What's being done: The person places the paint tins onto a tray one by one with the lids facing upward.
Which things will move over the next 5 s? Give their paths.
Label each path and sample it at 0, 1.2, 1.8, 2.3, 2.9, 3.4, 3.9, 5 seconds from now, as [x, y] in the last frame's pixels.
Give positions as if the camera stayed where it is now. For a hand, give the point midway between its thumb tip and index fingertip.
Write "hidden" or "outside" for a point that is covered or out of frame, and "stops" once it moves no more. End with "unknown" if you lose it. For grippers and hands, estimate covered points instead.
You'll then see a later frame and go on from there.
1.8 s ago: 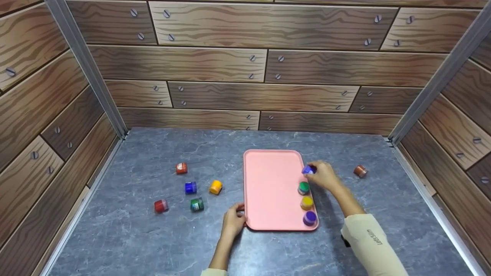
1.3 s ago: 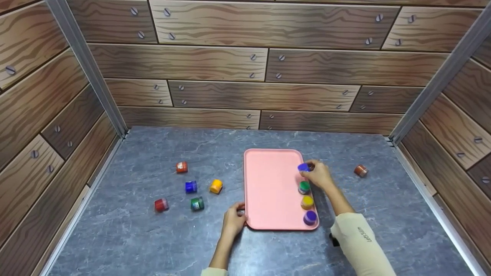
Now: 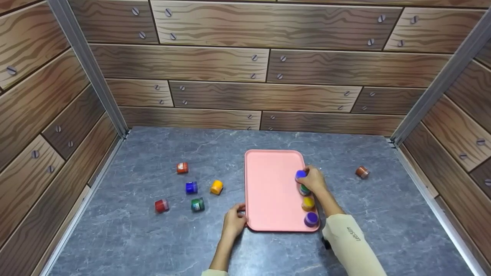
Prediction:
brown paint tin: [362, 172] [362, 172] [362, 172] [361, 172] [357, 174] [355, 176] [351, 177] [335, 163]
right hand: [306, 177] [344, 163] [364, 172] [367, 177] [363, 176] [359, 180] [355, 181] [339, 167]

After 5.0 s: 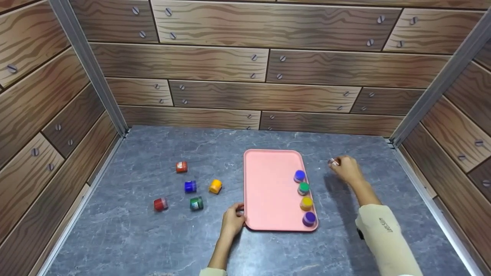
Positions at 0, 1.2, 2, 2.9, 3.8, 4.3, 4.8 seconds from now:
brown paint tin: [334, 163] [306, 159] [300, 160] [297, 164] stops
right hand: [337, 167] [311, 162] [304, 162] [303, 166] unknown

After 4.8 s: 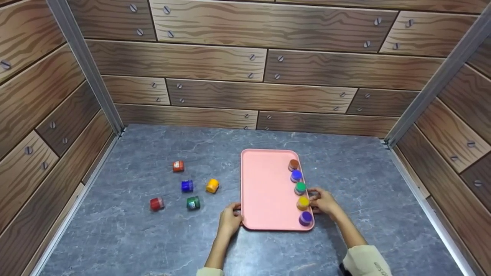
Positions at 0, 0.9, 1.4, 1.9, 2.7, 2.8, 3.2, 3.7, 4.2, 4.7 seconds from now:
orange-yellow paint tin: [212, 186] [212, 186] [215, 186] [222, 187] [224, 187] [224, 188] [227, 188] [236, 188] [251, 192] [264, 197]
left hand: [248, 212] [227, 190] [221, 189] [227, 188] [231, 189] [231, 189] [235, 190] [246, 189] [261, 193] [273, 198]

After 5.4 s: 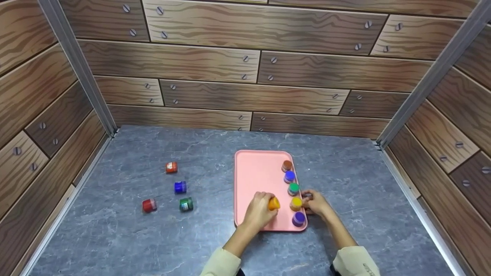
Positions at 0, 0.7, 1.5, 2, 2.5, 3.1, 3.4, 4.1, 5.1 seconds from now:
orange-yellow paint tin: [273, 204] [282, 211] [287, 216] stops
left hand: [282, 205] [289, 213] [293, 218] [293, 216] [272, 201] [232, 193] [217, 196] [198, 204] [202, 204]

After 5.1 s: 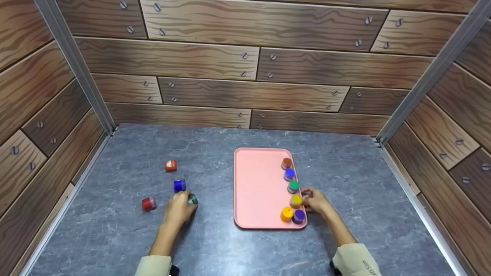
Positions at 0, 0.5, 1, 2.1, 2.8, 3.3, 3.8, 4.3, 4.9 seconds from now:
dark green paint tin: [192, 200] [203, 200] [216, 201] [245, 205] [260, 208] [270, 210] [273, 212] stops
left hand: [202, 202] [213, 203] [225, 203] [253, 207] [267, 209] [278, 212] [281, 214] stops

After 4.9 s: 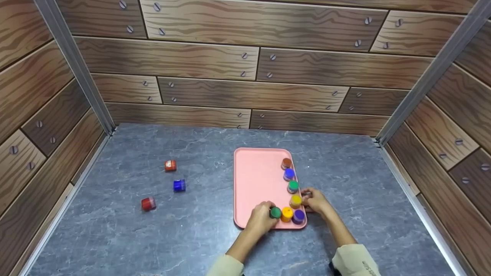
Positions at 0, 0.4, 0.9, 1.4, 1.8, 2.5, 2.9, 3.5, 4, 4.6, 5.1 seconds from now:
dark blue paint tin: [179, 186] [179, 186] [179, 186] [179, 186] [179, 186] [183, 185] [182, 185] [185, 183] [202, 184] [221, 189] [236, 195]
left hand: [282, 216] [283, 216] [277, 207] [248, 188] [221, 182] [193, 186] [192, 186] [196, 187] [213, 186] [232, 190] [248, 195]

